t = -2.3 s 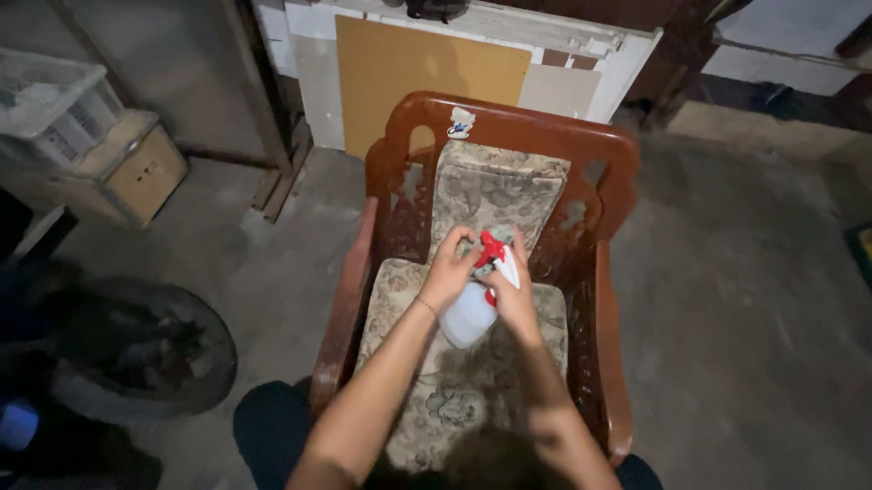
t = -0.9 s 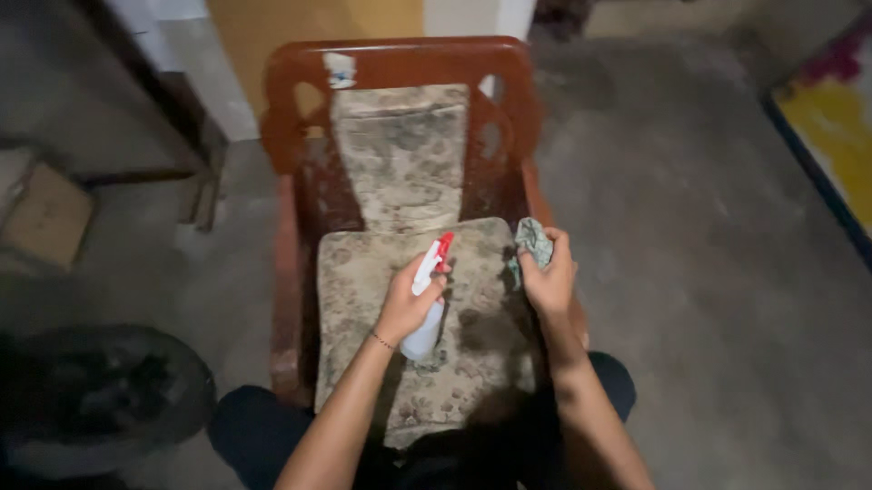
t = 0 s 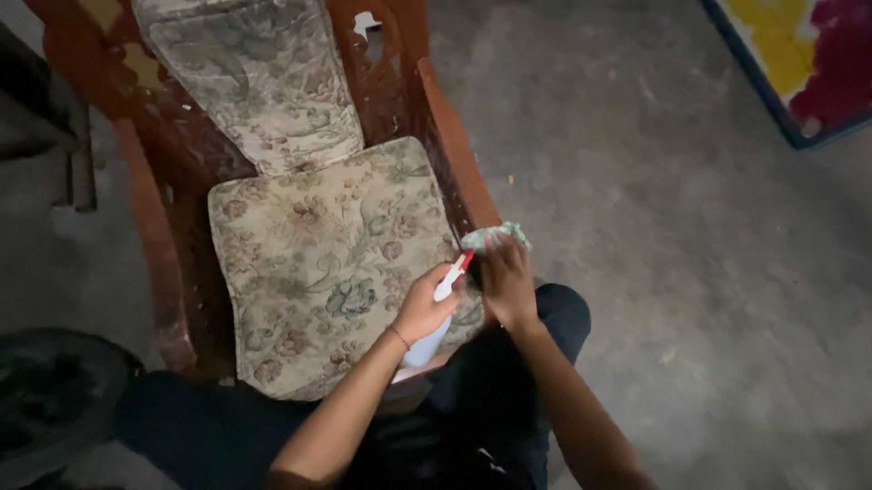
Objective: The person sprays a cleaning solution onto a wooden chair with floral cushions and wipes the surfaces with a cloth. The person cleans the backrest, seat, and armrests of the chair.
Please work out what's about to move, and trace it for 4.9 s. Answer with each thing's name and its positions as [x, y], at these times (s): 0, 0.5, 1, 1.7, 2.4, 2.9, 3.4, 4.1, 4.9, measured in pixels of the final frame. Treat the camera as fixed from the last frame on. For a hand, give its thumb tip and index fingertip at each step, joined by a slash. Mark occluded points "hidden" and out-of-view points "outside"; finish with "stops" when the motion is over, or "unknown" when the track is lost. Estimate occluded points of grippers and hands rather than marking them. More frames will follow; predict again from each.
white spray bottle with red nozzle: [435, 312] [442, 305] [427, 318] [426, 313] [426, 309] [422, 308] [429, 309] [430, 287] [428, 274]
pale green patterned cloth: [496, 240] [497, 255] [482, 201] [497, 234] [501, 226] [489, 214] [505, 233] [498, 227] [493, 212]
left hand: [462, 289]/[463, 280] [468, 274]/[459, 268] [451, 292]/[444, 272] [447, 289]/[443, 269] [445, 288]/[441, 263] [446, 286]/[442, 262] [453, 285]/[452, 263] [452, 257]/[448, 244] [441, 247]/[439, 239]
right hand: [489, 265]/[490, 241] [502, 266]/[508, 253] [483, 204]/[484, 190] [496, 248]/[501, 247] [495, 249]/[496, 232] [480, 231]/[492, 199] [492, 247]/[510, 220] [486, 235]/[503, 207] [484, 215]/[498, 189]

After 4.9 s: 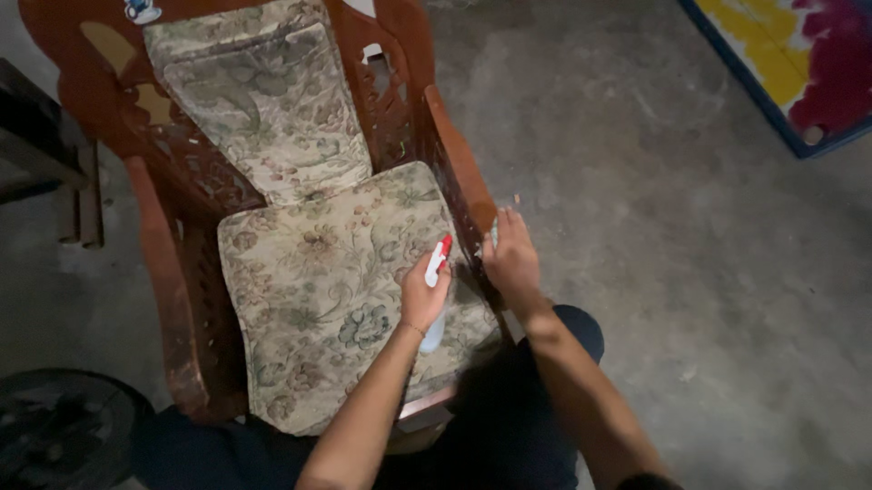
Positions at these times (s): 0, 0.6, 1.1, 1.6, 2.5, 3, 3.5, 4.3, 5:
white spray bottle with red nozzle: [435, 294] [436, 295] [436, 294] [419, 279] [427, 264] [424, 267] [418, 275] [427, 274] [432, 275]
pale green patterned cloth: [497, 231] [496, 236] [483, 210] [488, 217] [472, 193] [458, 162] [455, 158] [498, 238] [495, 245]
left hand: [447, 267]/[445, 259] [446, 266]/[445, 258] [446, 265]/[444, 255] [426, 245]/[427, 238] [435, 235]/[435, 226] [431, 240]/[435, 231] [422, 251]/[425, 231] [433, 254]/[435, 237] [445, 262]/[450, 246]
right hand: [488, 234]/[502, 209] [487, 247]/[503, 221] [474, 242]/[476, 204] [480, 229]/[494, 197] [468, 207]/[478, 173] [458, 180]/[461, 142] [453, 186]/[453, 145] [494, 264]/[496, 234] [488, 263]/[496, 233]

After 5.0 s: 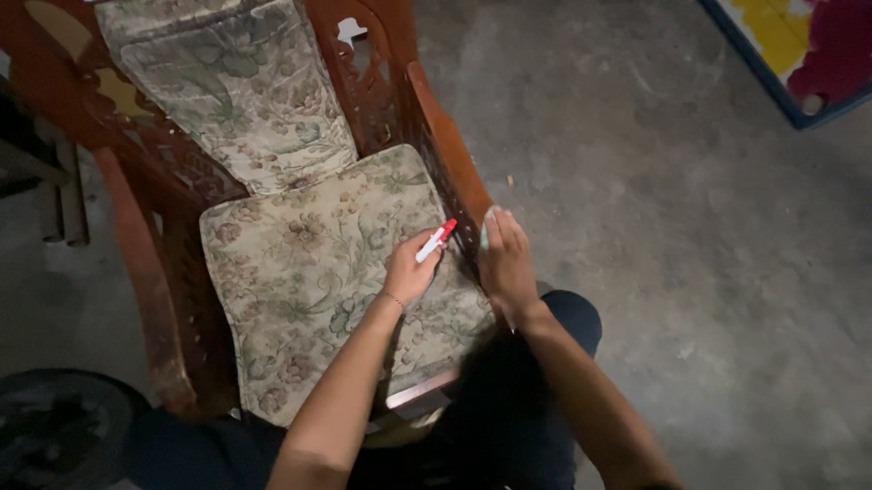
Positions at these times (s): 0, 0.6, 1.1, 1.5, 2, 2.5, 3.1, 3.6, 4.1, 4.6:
white spray bottle with red nozzle: [425, 263] [430, 291] stops
pale green patterned cloth: [488, 229] [495, 240] [495, 246] [493, 236] [494, 235] [506, 248] [513, 247] [486, 229] [502, 241] [493, 244]
left hand: [438, 248]/[442, 232] [446, 262]/[452, 250] [447, 268]/[453, 256] [433, 267]/[441, 255] [436, 265]/[437, 252] [443, 268]/[447, 259] [439, 269]/[445, 260] stops
right hand: [482, 247]/[488, 216] [491, 270]/[496, 234] [485, 276]/[501, 230] [486, 275]/[480, 233] [485, 251]/[497, 215] [492, 260]/[514, 231] [486, 280]/[506, 243] [468, 233]/[491, 200] [495, 267]/[511, 232] [485, 280]/[484, 238]

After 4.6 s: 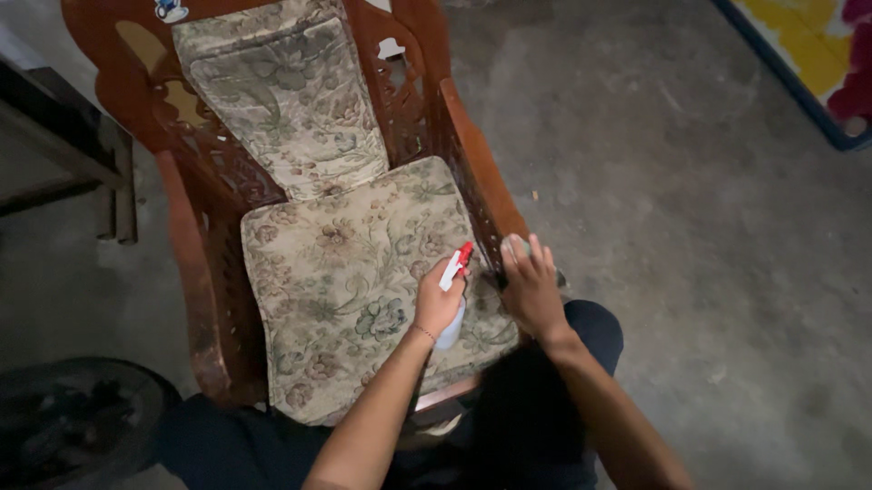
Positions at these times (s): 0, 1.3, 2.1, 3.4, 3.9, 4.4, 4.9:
pale green patterned cloth: [518, 250] [525, 240] [519, 232] [525, 245] [525, 233] [520, 232] [514, 228]
right hand: [509, 286]/[508, 244] [499, 245]/[511, 213] [499, 240]/[509, 209] [516, 254]/[532, 227] [500, 243]/[504, 211] [508, 237]/[527, 212] [502, 262]/[505, 222]

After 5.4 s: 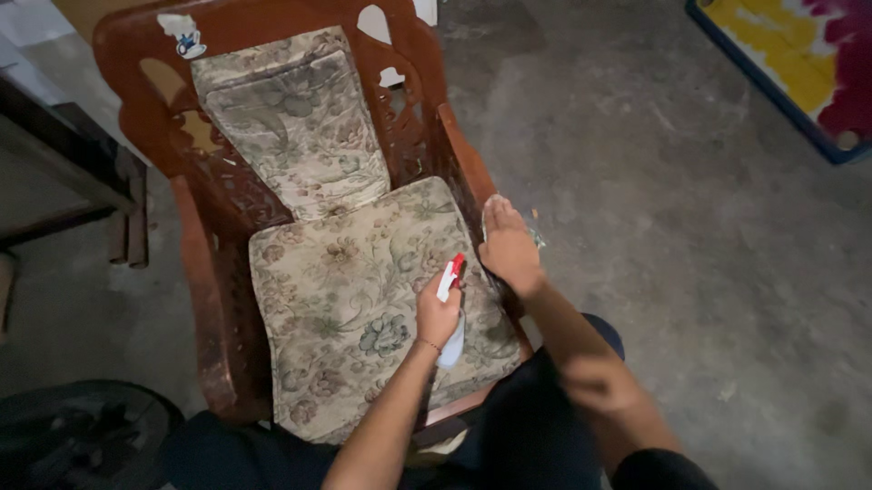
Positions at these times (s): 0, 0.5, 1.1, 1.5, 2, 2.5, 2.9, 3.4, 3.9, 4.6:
pale green patterned cloth: [501, 220] [508, 244] [507, 240] [514, 244] [509, 239] [527, 272] [533, 280] [523, 255] [544, 274] [520, 254]
left hand: [452, 287]/[456, 274] [454, 287]/[457, 275] [451, 289]/[456, 275] [453, 291]/[458, 278] [455, 293]/[462, 280] [467, 294]/[474, 279] [466, 294]/[472, 279] stops
right hand: [487, 242]/[491, 201] [496, 261]/[511, 223] [494, 269]/[487, 232] [505, 241]/[518, 216] [502, 263]/[500, 229] [512, 307]/[524, 270] [510, 308]/[533, 273] [502, 277]/[500, 241] [514, 312]/[509, 291] [506, 279]/[520, 241]

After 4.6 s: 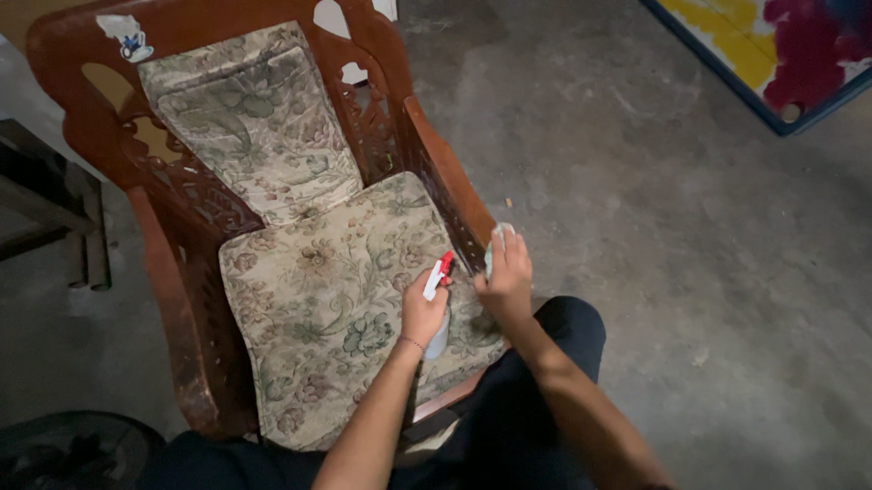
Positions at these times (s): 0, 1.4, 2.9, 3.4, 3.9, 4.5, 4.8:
white spray bottle with red nozzle: [436, 306] [412, 261] [390, 231] [380, 227] [383, 227] [387, 232] [398, 246]
pale green patterned cloth: [497, 245] [464, 185] [449, 130] [449, 128] [445, 134] [439, 149] [445, 165]
left hand: [441, 288]/[447, 272] [415, 235]/[419, 223] [390, 210]/[396, 195] [381, 203]/[385, 192] [383, 202]/[387, 190] [390, 205]/[393, 195] [399, 216]/[403, 203]
right hand: [486, 270]/[497, 232] [456, 205]/[452, 169] [421, 141]/[411, 103] [419, 139]/[410, 100] [417, 144]/[413, 100] [433, 179]/[440, 135] [441, 197]/[435, 156]

